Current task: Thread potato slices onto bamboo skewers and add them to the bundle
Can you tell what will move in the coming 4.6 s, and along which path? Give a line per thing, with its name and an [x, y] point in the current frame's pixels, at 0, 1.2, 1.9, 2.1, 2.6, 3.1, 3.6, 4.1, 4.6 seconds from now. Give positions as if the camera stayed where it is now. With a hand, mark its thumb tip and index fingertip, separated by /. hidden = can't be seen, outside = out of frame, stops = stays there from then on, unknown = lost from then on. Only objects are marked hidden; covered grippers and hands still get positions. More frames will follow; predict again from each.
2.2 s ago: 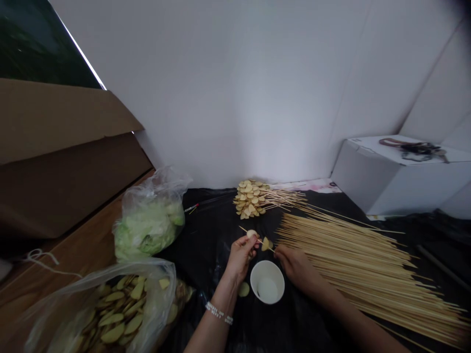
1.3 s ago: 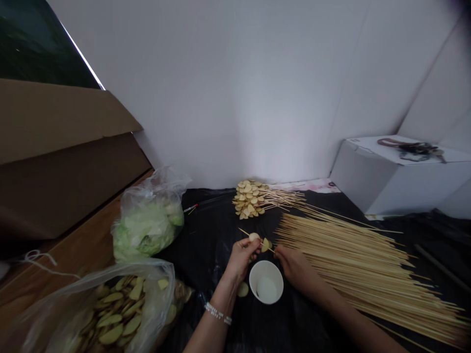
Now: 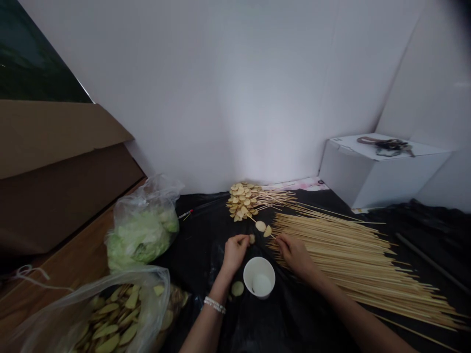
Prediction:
bamboo skewer with potato slices: [265, 229] [263, 231] [260, 235] [260, 237] [259, 241] stops
round potato slice: [252, 238] hidden [231, 232] [231, 231] [235, 234] [231, 234] [233, 234] stops
handful of potato slices: hidden [226, 273] [228, 252] [228, 252] [230, 252] [228, 251] [229, 251] hidden hidden
left hand: [251, 236]/[252, 242] [240, 276]/[236, 272] [233, 234]/[230, 231] [233, 234]/[230, 231] [234, 234]/[232, 227] [231, 232]/[228, 228] [233, 233]/[231, 229] [237, 234]/[233, 228] [238, 235]/[234, 229]
right hand: [277, 240]/[277, 249] [276, 241]/[276, 250] [274, 244]/[271, 249] [273, 245]/[270, 251] [272, 248]/[269, 253] [273, 249]/[269, 253] [273, 250]/[269, 255] stops

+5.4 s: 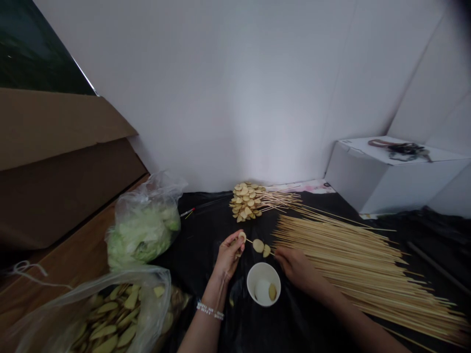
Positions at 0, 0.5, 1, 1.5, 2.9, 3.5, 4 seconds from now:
bamboo skewer with potato slices: [263, 249] [264, 248] [264, 248] [264, 236] [261, 240] stops
round potato slice: [242, 236] [246, 238] [247, 239] [253, 230] [250, 235] [248, 236] [247, 239]
left hand: [245, 238]/[241, 232] [248, 240]/[245, 233] [250, 241]/[247, 236] [234, 236]/[239, 227] [231, 239]/[231, 225] [231, 235]/[230, 226] [232, 235]/[230, 226]
right hand: [277, 255]/[278, 266] [277, 255]/[279, 265] [275, 255]/[277, 265] [280, 247]/[279, 255] [278, 250]/[276, 257] [277, 251]/[275, 257] [277, 253]/[276, 262]

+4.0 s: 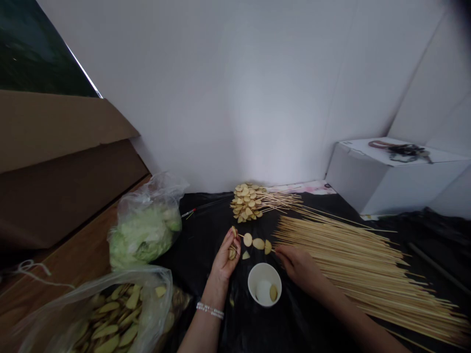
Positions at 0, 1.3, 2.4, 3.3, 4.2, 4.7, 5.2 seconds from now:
small potato wedge: [234, 230] [238, 232] [237, 232] [241, 232] stops
left hand: [233, 235]/[231, 226] [238, 236]/[235, 231] [238, 236]/[235, 233] [243, 237]/[239, 235] [245, 237]/[241, 236] [246, 238]/[242, 236] [242, 234]/[242, 234]

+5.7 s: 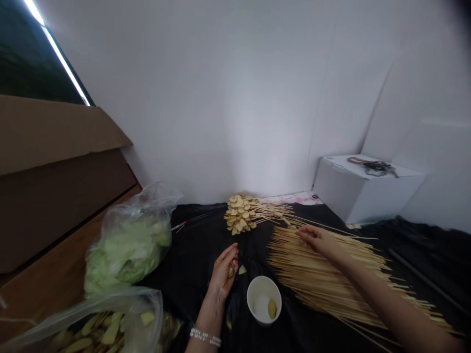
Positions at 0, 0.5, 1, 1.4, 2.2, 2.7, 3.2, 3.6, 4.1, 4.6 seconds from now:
bamboo skewer with potato slices: [289, 225] [253, 200] [250, 200] hidden hidden hidden hidden hidden hidden hidden
handful of potato slices: [231, 272] [229, 272] [229, 271] [223, 267] [226, 266] [226, 265] [228, 269] stops
triangular potato piece: [242, 270] [242, 270] [242, 270] [242, 270] [230, 256] hidden hidden hidden hidden hidden
left hand: [236, 250]/[235, 245] [235, 250]/[234, 245] [234, 250]/[233, 245] [220, 248]/[222, 240] [223, 247]/[230, 239] [228, 253]/[230, 238] [231, 256]/[233, 237] stops
right hand: [295, 231]/[294, 236] [260, 201]/[257, 202] [257, 205]/[254, 207] [246, 274]/[242, 267] [238, 246]/[233, 250] [298, 230]/[293, 232] [316, 233]/[311, 235] [320, 232]/[313, 232] [306, 241]/[304, 244] [303, 243]/[301, 244]

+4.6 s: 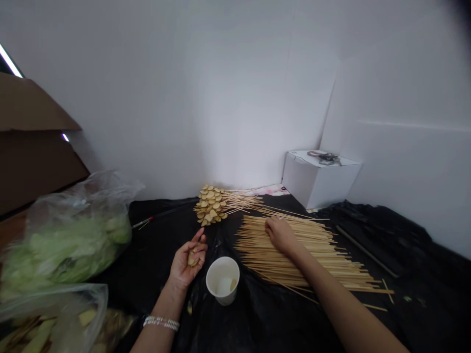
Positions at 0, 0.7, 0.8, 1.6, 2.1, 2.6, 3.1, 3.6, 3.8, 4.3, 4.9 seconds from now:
handful of potato slices: [193, 259] [193, 259] [193, 259] [193, 259] [200, 253] [201, 256] [201, 260] [201, 264] stops
bare bamboo skewer: hidden hidden hidden hidden [249, 227] [241, 233] [237, 238] stops
left hand: [197, 245]/[202, 229] [198, 243]/[202, 230] [198, 243]/[202, 230] [198, 243]/[202, 230] [196, 241]/[205, 231] [204, 245]/[206, 231] [199, 239]/[210, 233] [206, 254]/[210, 232] [208, 247]/[212, 233] [206, 240]/[212, 235] [211, 244]/[209, 236]
right hand: [268, 229]/[266, 231] [266, 229]/[268, 232] [266, 229]/[267, 233] [266, 232]/[263, 233] [256, 234]/[249, 229] [249, 240]/[241, 234] [250, 246]/[237, 236] stops

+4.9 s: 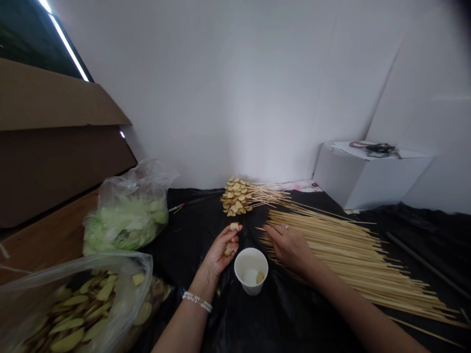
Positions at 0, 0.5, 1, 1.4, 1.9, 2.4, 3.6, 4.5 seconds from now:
bare bamboo skewer: [264, 229] [260, 227] [255, 232] [254, 235] [254, 234] [254, 235] stops
left hand: [238, 232]/[236, 224] [241, 232]/[237, 229] [237, 230]/[235, 226] [237, 229]/[235, 226] [240, 229]/[237, 226] [243, 230]/[240, 228] [243, 228]/[243, 229] [245, 229]/[244, 234]
right hand: [275, 238]/[265, 230] [275, 237]/[263, 226] [271, 242]/[260, 232] [267, 244]/[257, 233] [267, 244]/[257, 233] [267, 245]/[257, 236] [268, 239]/[267, 245] [270, 242]/[268, 246]

